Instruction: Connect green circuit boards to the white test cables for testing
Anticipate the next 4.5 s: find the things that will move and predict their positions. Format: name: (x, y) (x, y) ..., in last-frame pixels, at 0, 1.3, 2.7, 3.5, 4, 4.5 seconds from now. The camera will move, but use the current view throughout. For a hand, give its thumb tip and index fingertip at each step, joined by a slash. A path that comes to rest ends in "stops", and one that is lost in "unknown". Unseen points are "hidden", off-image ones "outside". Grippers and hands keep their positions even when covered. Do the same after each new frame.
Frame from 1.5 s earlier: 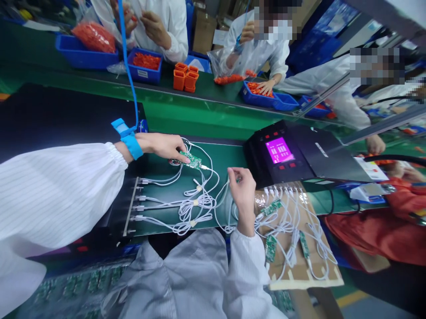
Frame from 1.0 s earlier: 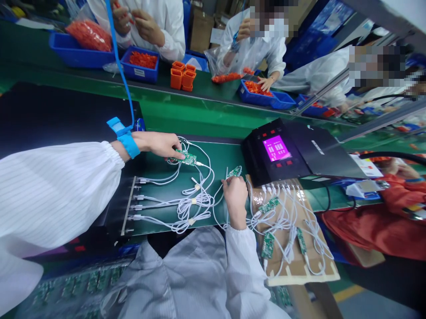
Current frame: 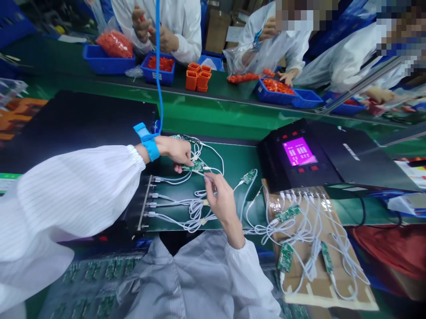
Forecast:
green circuit board: (195, 166) (192, 169) (191, 168) (202, 177) stops
white test cable: (220, 174) (220, 174) hidden (200, 217) stops
left hand: (195, 170)/(183, 171) (203, 178)/(186, 172) (207, 179)/(186, 173) (216, 170)/(195, 173) (211, 166)/(196, 177) (209, 164)/(197, 178)
right hand: (207, 180)/(202, 175) (191, 179)/(188, 176) (195, 177)/(191, 174) (207, 172)/(204, 170) stops

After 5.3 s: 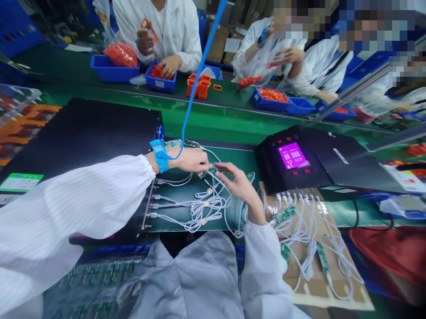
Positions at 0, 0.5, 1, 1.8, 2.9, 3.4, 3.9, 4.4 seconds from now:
green circuit board: hidden hidden hidden (202, 162) (208, 179) (205, 180) (201, 182) (197, 183)
white test cable: (214, 197) (217, 189) (224, 183) stops
left hand: (211, 168)/(198, 176) (203, 161)/(191, 167) (203, 162)/(191, 168) (207, 170)/(208, 166) (211, 185)/(207, 183) (207, 185)/(206, 182) (208, 189)/(205, 187) (204, 190)/(201, 184)
right hand: (216, 172)/(214, 164) (216, 166)/(215, 163) (218, 187)/(220, 194) (205, 201)/(204, 197) (221, 192)/(216, 196) (218, 192)/(213, 196) (216, 191)/(211, 195) (215, 191)/(209, 193)

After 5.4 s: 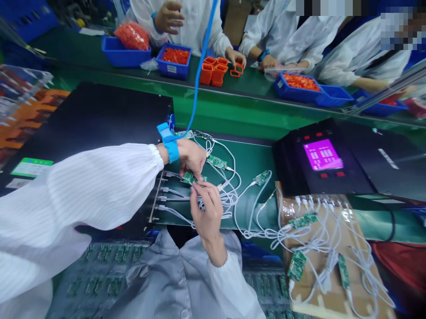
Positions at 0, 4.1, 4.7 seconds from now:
green circuit board: (192, 179) (201, 176) (199, 176)
left hand: (208, 190)/(196, 183) (201, 179)/(192, 173) (196, 173)/(187, 168)
right hand: (195, 192)/(190, 184) (185, 189)/(185, 178) (190, 248)/(182, 247)

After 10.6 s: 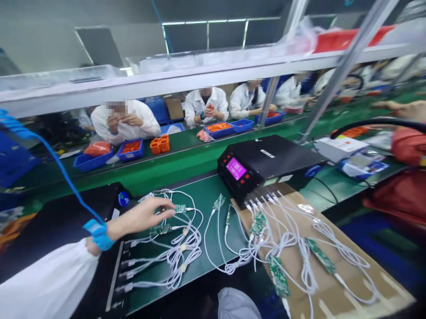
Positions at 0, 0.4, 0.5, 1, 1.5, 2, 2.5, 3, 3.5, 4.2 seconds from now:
green circuit board: (219, 202) (219, 202) (219, 202) (217, 202) (227, 216) (220, 189) hidden hidden hidden hidden
green circuit board: (228, 214) (228, 214) (228, 214) (228, 214) (228, 214) (228, 214) (228, 214) (230, 205) (240, 208) hidden
white test cable: (206, 251) (206, 251) (206, 251) (206, 251) (202, 263) (223, 256) (216, 254) (209, 251) stops
white test cable: (227, 244) (227, 244) (227, 244) (227, 244) (227, 244) (227, 243) (227, 243) (227, 243) (229, 241) (230, 233)
left hand: (174, 213)/(175, 213) (194, 221)/(194, 225) (194, 221)/(194, 226) (195, 217)/(195, 219) (238, 193)/(240, 209) (217, 166)/(225, 184) (218, 166)/(219, 179) (229, 198)/(229, 201) (243, 202)/(240, 212) (210, 178)/(221, 187)

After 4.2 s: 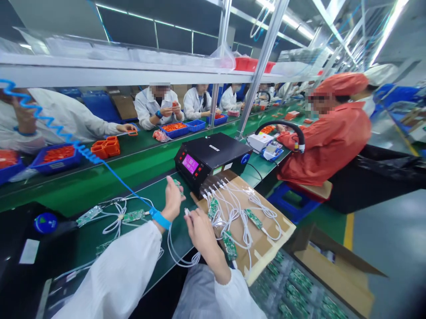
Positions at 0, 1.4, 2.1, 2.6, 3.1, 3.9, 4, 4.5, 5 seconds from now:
green circuit board: (213, 209) (220, 202) (216, 195) (204, 190) (177, 181) (212, 201) (213, 203) (224, 210) (223, 203)
green circuit board: (229, 246) (229, 246) (229, 246) (229, 246) (229, 246) (229, 246) (222, 245) (233, 236) (242, 224)
white test cable: (189, 223) hidden (177, 228) stops
white test cable: hidden (223, 223) (216, 230) (205, 237) (199, 242) (197, 247) (197, 247) (197, 247) hidden
white test cable: (249, 264) (249, 264) (249, 264) (249, 264) (249, 264) (249, 264) (236, 274) (236, 261) (228, 241)
left hand: (166, 175)/(178, 183) (227, 194)/(226, 198) (219, 188)/(219, 194) (200, 181)/(207, 187) (162, 170)/(176, 174) (226, 203)/(218, 202) (225, 205)/(219, 205) (236, 211)/(227, 214) (231, 196)/(228, 208)
right hand: (187, 216)/(186, 220) (226, 202)/(224, 212) (217, 217)/(216, 227) (207, 225)/(205, 231) (203, 231)/(203, 236) (218, 232)/(220, 233) (218, 234)/(221, 238) (241, 227)/(242, 238) (246, 222)/(237, 226)

